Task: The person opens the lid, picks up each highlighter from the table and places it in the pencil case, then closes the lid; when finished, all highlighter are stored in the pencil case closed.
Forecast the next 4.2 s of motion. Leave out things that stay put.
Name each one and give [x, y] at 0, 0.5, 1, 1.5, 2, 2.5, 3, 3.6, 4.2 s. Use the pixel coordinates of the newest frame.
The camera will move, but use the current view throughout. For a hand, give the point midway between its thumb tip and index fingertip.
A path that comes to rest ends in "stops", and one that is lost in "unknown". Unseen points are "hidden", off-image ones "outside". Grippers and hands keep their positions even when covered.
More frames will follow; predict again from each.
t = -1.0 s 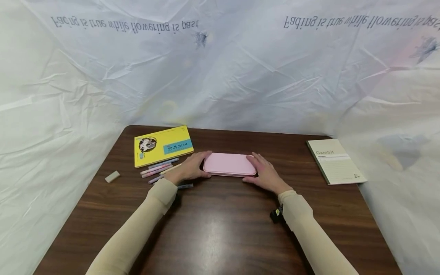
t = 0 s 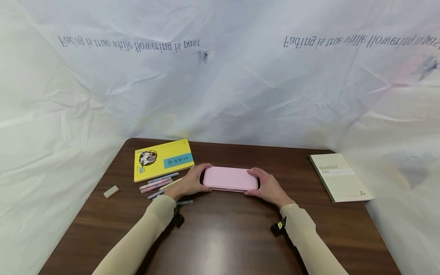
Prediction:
right hand: [248, 183] [248, 184] [249, 176] [252, 169] [255, 160] [255, 152] [256, 159] [251, 175] [251, 178]

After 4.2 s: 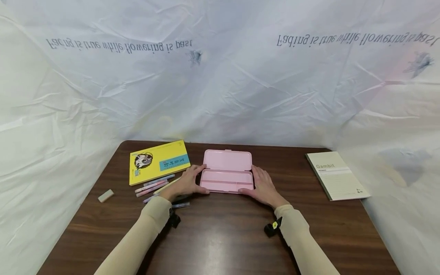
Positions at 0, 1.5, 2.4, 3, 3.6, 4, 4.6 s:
left hand: [209, 179] [208, 176] [177, 182] [150, 191] stops

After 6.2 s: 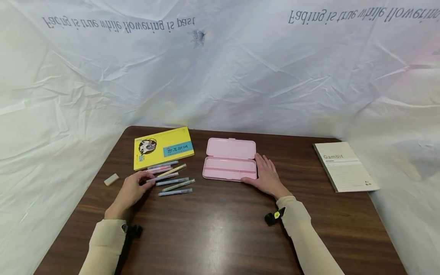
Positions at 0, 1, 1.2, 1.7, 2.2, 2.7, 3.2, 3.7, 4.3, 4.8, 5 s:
purple highlighter: [163, 177] [167, 168] [172, 166] [191, 160] [212, 163] [219, 168] [221, 172] stops
left hand: [153, 181] [158, 172] [163, 169] [185, 163] [208, 165] [215, 171] [217, 174] [217, 174] [214, 172] [195, 168] [185, 169]

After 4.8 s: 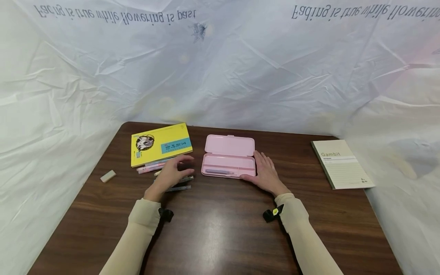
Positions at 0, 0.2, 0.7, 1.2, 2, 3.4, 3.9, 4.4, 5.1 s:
yellow highlighter: [160, 173] [160, 173] [160, 173] [172, 167] [173, 167] [175, 164] [178, 162] [183, 159] [192, 153]
left hand: [194, 166] [184, 166] [169, 168] [166, 168] [167, 170] [167, 167] [169, 166] [174, 162] [188, 157]

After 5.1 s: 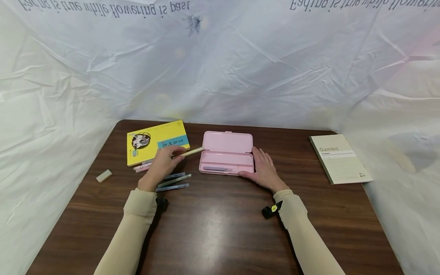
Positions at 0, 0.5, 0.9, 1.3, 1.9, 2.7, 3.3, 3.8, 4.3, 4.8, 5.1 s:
yellow highlighter: [188, 153] [196, 150] [202, 151] [204, 151] [208, 154] [218, 159] [221, 164] stops
left hand: [185, 155] [194, 151] [198, 152] [200, 153] [204, 156] [214, 161] [217, 164] [217, 166] [217, 165] [207, 157] [185, 148]

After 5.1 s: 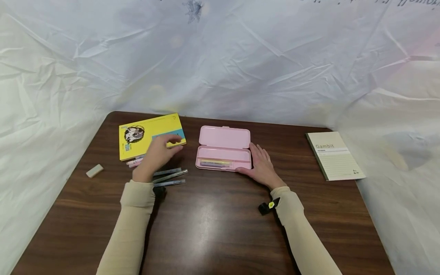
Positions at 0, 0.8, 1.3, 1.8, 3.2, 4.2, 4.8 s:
blue highlighter: [153, 154] [153, 154] [153, 154] [156, 153] [158, 156] [167, 152] [186, 152]
left hand: [181, 144] [146, 147] [152, 150] [153, 151] [157, 155] [166, 152] [188, 152]

